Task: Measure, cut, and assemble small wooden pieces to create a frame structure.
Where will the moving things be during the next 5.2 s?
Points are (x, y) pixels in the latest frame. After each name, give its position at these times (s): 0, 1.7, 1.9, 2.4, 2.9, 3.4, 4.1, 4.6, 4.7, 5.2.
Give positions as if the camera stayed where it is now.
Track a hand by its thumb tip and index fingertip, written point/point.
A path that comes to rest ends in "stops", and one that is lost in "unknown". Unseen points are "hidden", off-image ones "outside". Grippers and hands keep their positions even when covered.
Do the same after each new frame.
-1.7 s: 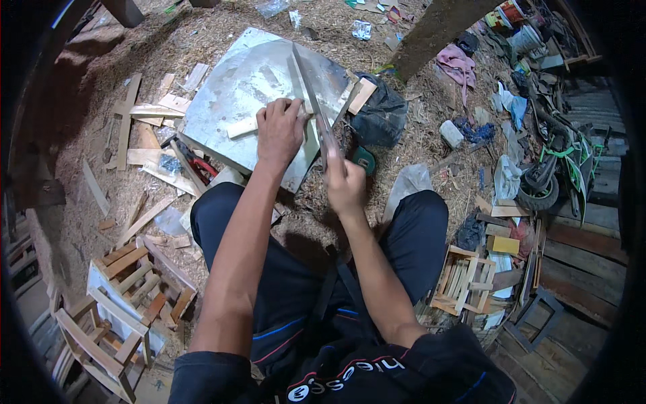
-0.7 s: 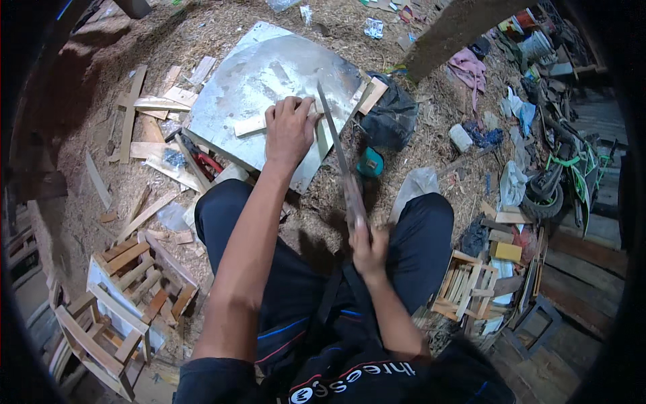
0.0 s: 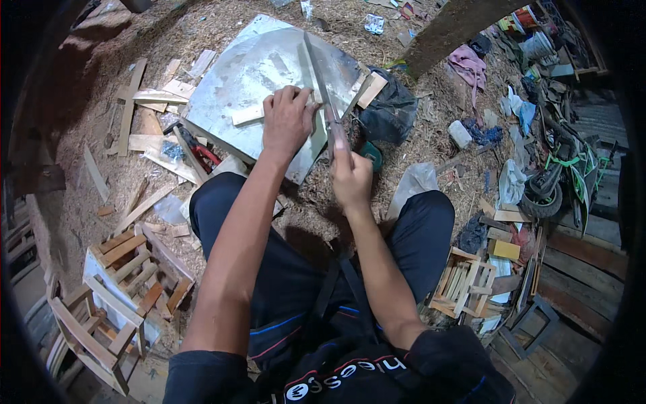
hand saw with brown handle: (328, 106) (331, 108) (342, 159) (337, 134) (335, 113) (330, 103) (343, 157) (333, 111) (329, 101) (336, 134)
right hand: (341, 152)/(337, 177) (343, 159)/(339, 184) (352, 206)/(345, 226) (348, 182)/(343, 204) (349, 155)/(346, 182) (342, 145)/(340, 172) (357, 210)/(350, 228) (347, 159)/(338, 178) (345, 141)/(338, 163) (354, 190)/(341, 198)

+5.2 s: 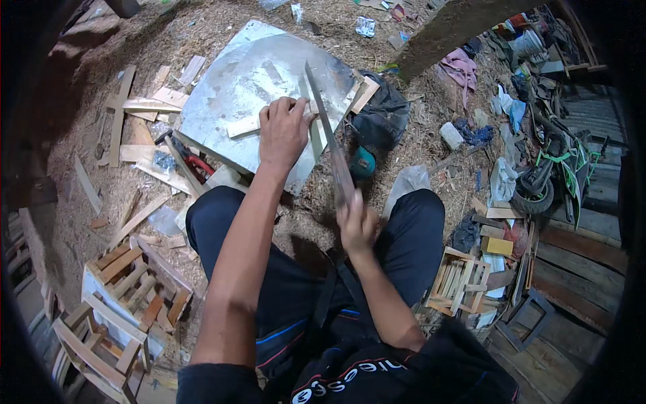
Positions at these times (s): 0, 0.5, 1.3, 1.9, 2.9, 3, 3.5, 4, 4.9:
hand saw with brown handle: (332, 141) (337, 166) (329, 149) (329, 133) (334, 140) (338, 161) (340, 147) (334, 140) (335, 139)
right hand: (352, 196)/(338, 205) (360, 226)/(344, 242) (348, 210)/(340, 221) (348, 188)/(340, 209) (353, 193)/(347, 213) (358, 220)/(351, 237) (355, 203)/(350, 225) (347, 193)/(341, 216) (354, 193)/(349, 215)

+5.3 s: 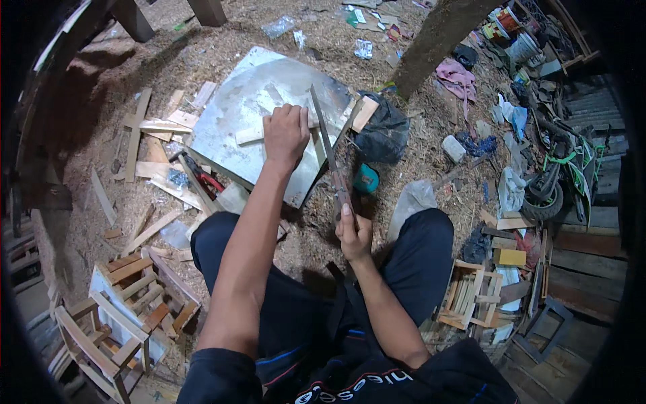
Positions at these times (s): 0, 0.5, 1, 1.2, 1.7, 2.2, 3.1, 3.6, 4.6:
hand saw with brown handle: (330, 157) (329, 156) (329, 156) (332, 157) (331, 153) (328, 131) (333, 125) (305, 99) (308, 104)
short pale wooden slat: (274, 131) (275, 130) (272, 133) (275, 134) (275, 134) (278, 137) (280, 130) (268, 114) (311, 140)
left hand: (306, 109)/(301, 112) (305, 106)/(299, 113) (308, 131)/(305, 111) (310, 130)/(307, 113) (311, 129)/(307, 114) (315, 135)/(312, 119) (311, 127)/(310, 112) (269, 108)/(274, 111) (308, 131)/(318, 127)
right hand: (345, 209)/(339, 229) (343, 209)/(339, 233) (347, 208)/(344, 231) (349, 209)/(346, 231) (348, 208)/(345, 229) (343, 175)/(340, 196) (350, 161)/(341, 180) (307, 145)/(321, 143) (353, 110)/(349, 108)

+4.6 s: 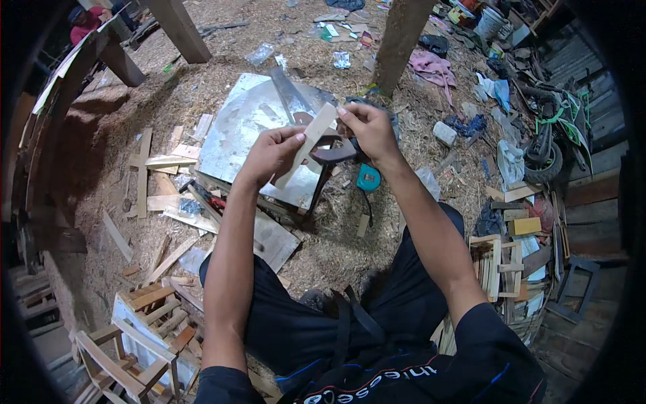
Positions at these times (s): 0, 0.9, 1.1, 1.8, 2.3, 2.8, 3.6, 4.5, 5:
short pale wooden slat: (307, 144) (313, 125) (314, 125) (307, 128) (289, 109) (235, 139) outside (171, 362) (169, 358)
box-shaped wooden frame: (136, 349) (136, 349) (136, 349) (136, 349) (136, 349) (136, 349) (136, 349) (136, 349) (152, 360)
left hand: (302, 135)/(311, 132) (306, 139)/(299, 129) (304, 142)/(299, 132) (276, 112)/(281, 120) (235, 101)/(238, 97) (190, 124)/(172, 115) outside (218, 397)/(185, 385) (208, 393)/(179, 379)
right hand: (339, 110)/(335, 109) (343, 117)/(334, 104) (341, 118)/(331, 104) (348, 105)/(339, 102) (341, 115)/(334, 118) (311, 171)/(307, 175) outside (202, 386)/(201, 376) (196, 375)/(195, 366)

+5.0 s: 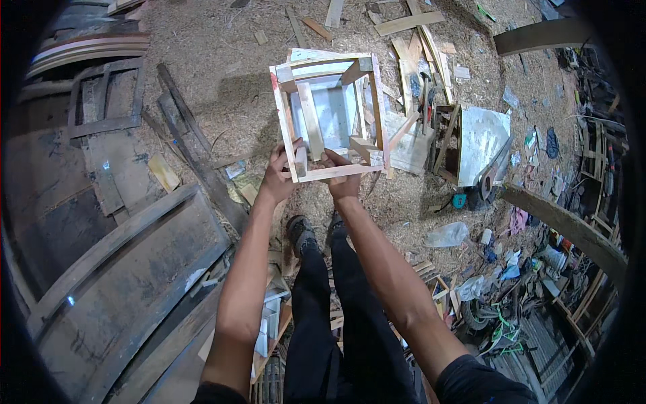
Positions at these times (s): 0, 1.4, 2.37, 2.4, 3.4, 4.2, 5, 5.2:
left hand: (305, 174)/(303, 143) (301, 155)/(298, 140) (297, 151)/(300, 138) (298, 150)/(301, 138) (297, 145)/(299, 132) (306, 157)/(301, 141) (315, 156)/(306, 139) (313, 156)/(304, 140)
right hand: (321, 157)/(322, 150) (314, 153)/(321, 151) (311, 138)/(314, 133) (313, 138)/(315, 133) (309, 139)/(314, 134) (309, 141)/(313, 138) (315, 141)/(318, 135) (314, 138)/(319, 135)

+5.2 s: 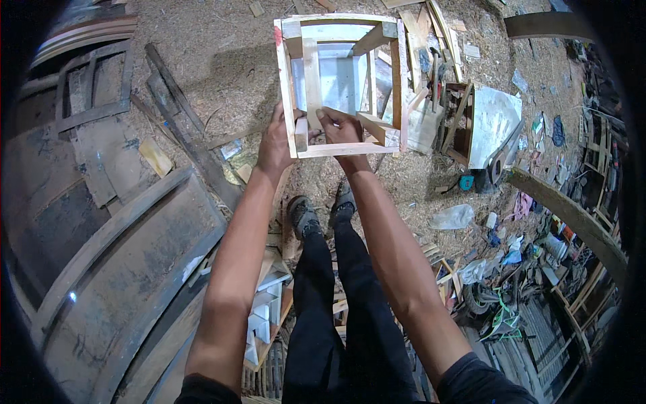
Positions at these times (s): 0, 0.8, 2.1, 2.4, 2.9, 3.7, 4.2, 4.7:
short pale wooden slat: (313, 85) (311, 83) (305, 82) (304, 81) (307, 80) (311, 78) (296, 82) (296, 82)
box-shaped wooden frame: (339, 86) (336, 79) (330, 77) (329, 77) (333, 74) (331, 71) (312, 70) (312, 70)
left hand: (316, 133)/(305, 115) (319, 130)/(313, 108) (308, 89)/(300, 83) (310, 91)/(301, 86) (311, 87)/(301, 83) (304, 77)/(294, 69) (333, 176)/(329, 169) (411, 125)/(409, 121)
right hand: (317, 113)/(322, 109) (321, 107)/(324, 101) (325, 128)/(320, 110) (321, 128)/(317, 114) (323, 129)/(323, 118) (336, 137)/(345, 119) (385, 188)/(397, 173) (430, 125)/(438, 119)

